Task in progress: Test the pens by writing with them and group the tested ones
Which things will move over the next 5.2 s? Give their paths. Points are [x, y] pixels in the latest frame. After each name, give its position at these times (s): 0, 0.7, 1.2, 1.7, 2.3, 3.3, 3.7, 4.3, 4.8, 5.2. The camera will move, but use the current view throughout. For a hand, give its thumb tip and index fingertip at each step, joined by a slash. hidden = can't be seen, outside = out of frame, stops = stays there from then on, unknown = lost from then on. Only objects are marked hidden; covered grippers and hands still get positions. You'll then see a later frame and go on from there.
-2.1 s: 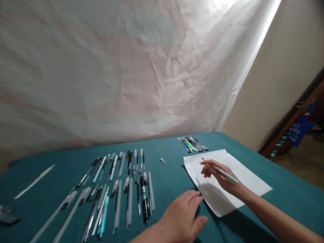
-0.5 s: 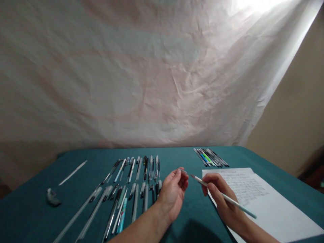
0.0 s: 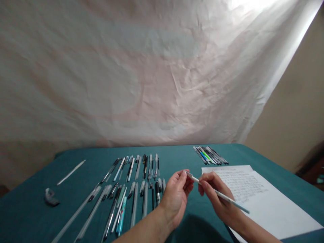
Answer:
pale green and white pen: [219, 194] [206, 187] [190, 157] [194, 153] [192, 158] stops
small clear pen cap: [189, 175] [182, 172] [179, 148] hidden hidden hidden hidden hidden hidden hidden
frosted clear pen barrel: [164, 185] [164, 185] [164, 185] [164, 185] [164, 185] [182, 189] [178, 188] [162, 163] [165, 165] [170, 169]
thin black ink refill: [165, 209] [165, 209] [165, 209] [165, 209] [165, 209] [188, 196] [185, 197] [191, 171] [190, 172] [179, 170]
left hand: [185, 171]/[188, 172] [180, 168]/[181, 168] [173, 166]/[170, 162] [172, 167]/[171, 163] [165, 168]/[168, 170] [180, 185]/[177, 183] [180, 173]/[178, 173] [161, 159]/[161, 159] [165, 161]/[165, 162] [169, 164]/[169, 165]
right hand: [204, 184]/[203, 189] [198, 183]/[193, 180] [193, 163]/[194, 165] [199, 154]/[199, 154] [165, 197]/[161, 196] [186, 194]/[185, 192] [184, 198]/[183, 200] [196, 175]/[192, 178] [196, 176]/[192, 180] [191, 173]/[188, 169]

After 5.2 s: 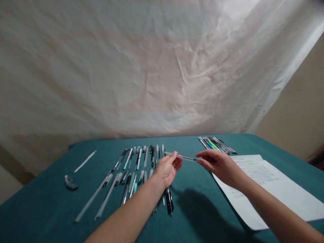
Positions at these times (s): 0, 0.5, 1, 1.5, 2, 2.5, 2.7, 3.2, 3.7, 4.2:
frosted clear pen barrel: [179, 157] [170, 148] [170, 149] [171, 151] [175, 155] [176, 155] [177, 155] [176, 155] [175, 154] [178, 155]
left hand: [176, 153]/[177, 154] [166, 147]/[168, 149] [166, 148]/[167, 149] [168, 150]/[169, 151] [172, 154]/[172, 153] [173, 153]/[173, 154] stops
right hand: [199, 161]/[196, 157] [182, 178]/[175, 173] [175, 182]/[170, 182] [179, 184]/[177, 186] [195, 157]/[193, 155] [194, 158]/[192, 156] [193, 159]/[192, 157] [193, 158]/[192, 154] [192, 159]/[190, 155] [195, 155]/[195, 166]

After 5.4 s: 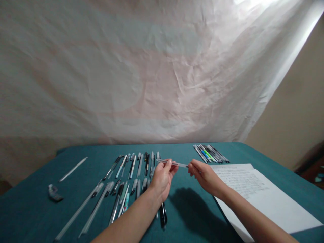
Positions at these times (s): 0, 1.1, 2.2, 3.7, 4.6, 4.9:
frosted clear pen barrel: [174, 163] [178, 164] [265, 192] [272, 200] stops
small black pen end plug: hidden [191, 164] [287, 200] [294, 200] stops
left hand: [171, 163]/[171, 162] [174, 164]/[176, 163] outside/[243, 232] unknown
right hand: [189, 167]/[190, 174] [189, 169]/[189, 168] [254, 190]/[243, 183] [252, 198]/[257, 204] stops

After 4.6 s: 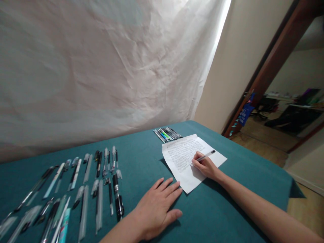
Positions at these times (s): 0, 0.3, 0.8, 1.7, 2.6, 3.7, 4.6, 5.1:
frosted clear pen barrel: [203, 158] [203, 157] [203, 157] [128, 179] [160, 158] [156, 183] [153, 183] [152, 181]
small black pen end plug: [213, 152] [213, 151] [213, 151] [142, 189] [170, 169] [174, 194] [170, 195] [167, 191]
frosted clear pen cap: [119, 174] [119, 174] [119, 174] [119, 174] [150, 158] [139, 163] [142, 168] [141, 168]
right hand: [194, 160]/[196, 164] [194, 161]/[196, 164] [193, 161]/[196, 164] [122, 184]/[118, 178] [149, 165]/[148, 155] [149, 177]/[146, 178] [146, 179]/[143, 180] [144, 177]/[143, 179]

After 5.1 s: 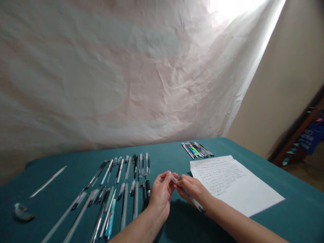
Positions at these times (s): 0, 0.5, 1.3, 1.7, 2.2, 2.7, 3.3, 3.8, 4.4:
frosted clear pen barrel: [188, 194] [178, 183] [184, 150] [186, 153] stops
frosted clear pen cap: [173, 178] [163, 170] [181, 146] hidden hidden hidden hidden hidden hidden
black pen barrel with grip: [148, 189] [148, 189] [148, 189] [148, 189] hidden hidden [185, 192] [174, 195] [173, 190]
thin black ink refill: [144, 195] [144, 195] [144, 195] [144, 195] hidden hidden [183, 191] [169, 180] [154, 165]
left hand: [172, 173]/[169, 173] [165, 169]/[159, 166] [179, 190]/[177, 180] [187, 201]/[193, 193] [193, 206]/[199, 197] [176, 187]/[175, 177] [170, 179]/[165, 175] [171, 173]/[174, 176] [150, 156]/[153, 157]
right hand: [178, 188]/[177, 190] [180, 185]/[180, 186] [187, 151]/[188, 151] [170, 183]/[166, 183] unknown

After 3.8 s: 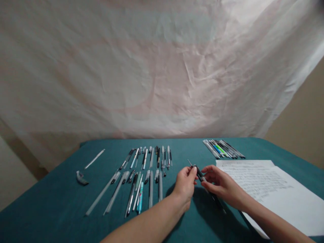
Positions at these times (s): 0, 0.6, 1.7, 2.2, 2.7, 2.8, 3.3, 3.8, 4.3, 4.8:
black pen barrel with grip: [209, 188] [209, 184] [212, 184] [203, 192] [205, 192] [205, 192] [207, 192] stops
thin black ink refill: [197, 173] [181, 157] [208, 182] hidden hidden hidden hidden hidden hidden hidden
left hand: [197, 167]/[199, 171] [175, 148]/[177, 149] [188, 162]/[189, 163] [162, 170]/[164, 169] [165, 175]/[166, 171] [165, 176]/[166, 172] [186, 163]/[186, 165] [190, 161]/[189, 160] [191, 164]/[190, 162] [192, 164]/[193, 165]
right hand: [203, 182]/[202, 175] [203, 182]/[200, 179] [203, 178]/[202, 175] [200, 184]/[198, 180] stops

